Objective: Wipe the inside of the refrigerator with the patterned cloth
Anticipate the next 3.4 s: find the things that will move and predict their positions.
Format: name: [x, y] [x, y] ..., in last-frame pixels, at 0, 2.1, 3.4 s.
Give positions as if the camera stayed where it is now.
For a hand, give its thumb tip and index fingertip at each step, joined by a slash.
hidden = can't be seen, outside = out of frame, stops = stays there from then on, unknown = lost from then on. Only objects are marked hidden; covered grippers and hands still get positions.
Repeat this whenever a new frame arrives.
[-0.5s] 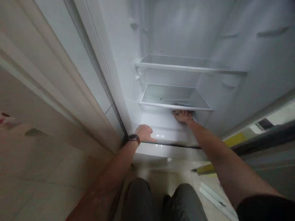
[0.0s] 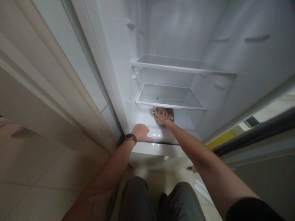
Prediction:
brown patterned cloth: [164, 114] hidden [152, 116]
left hand: [153, 138]/[145, 135] [153, 138]/[145, 135] [158, 122]/[156, 115]

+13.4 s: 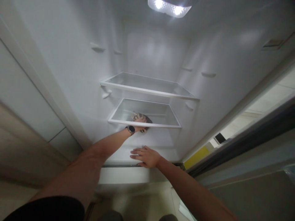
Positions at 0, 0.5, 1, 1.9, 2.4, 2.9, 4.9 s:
brown patterned cloth: [142, 122] hidden hidden [130, 111] [133, 108] [136, 105] [167, 117]

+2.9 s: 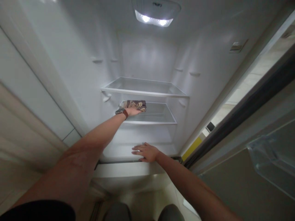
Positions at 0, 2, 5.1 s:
brown patterned cloth: [134, 106] [164, 116] [157, 104]
left hand: [145, 112]/[140, 105] [173, 124]/[170, 117] [156, 108]/[154, 104]

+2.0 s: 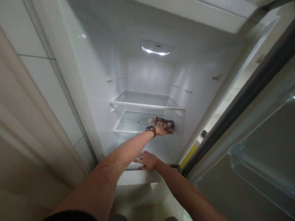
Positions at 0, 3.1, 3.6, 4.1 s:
brown patterned cloth: [163, 125] [157, 114] [148, 124] [148, 124]
left hand: [171, 132]/[168, 126] [156, 118]/[154, 115] [134, 174]/[137, 152] [130, 170]/[136, 150]

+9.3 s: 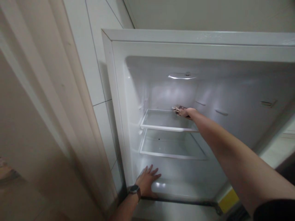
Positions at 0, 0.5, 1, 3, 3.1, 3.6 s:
brown patterned cloth: [182, 112] [155, 117] hidden [164, 119] [155, 121] [153, 142]
right hand: [175, 110]/[176, 107] [151, 121]/[152, 114] unknown

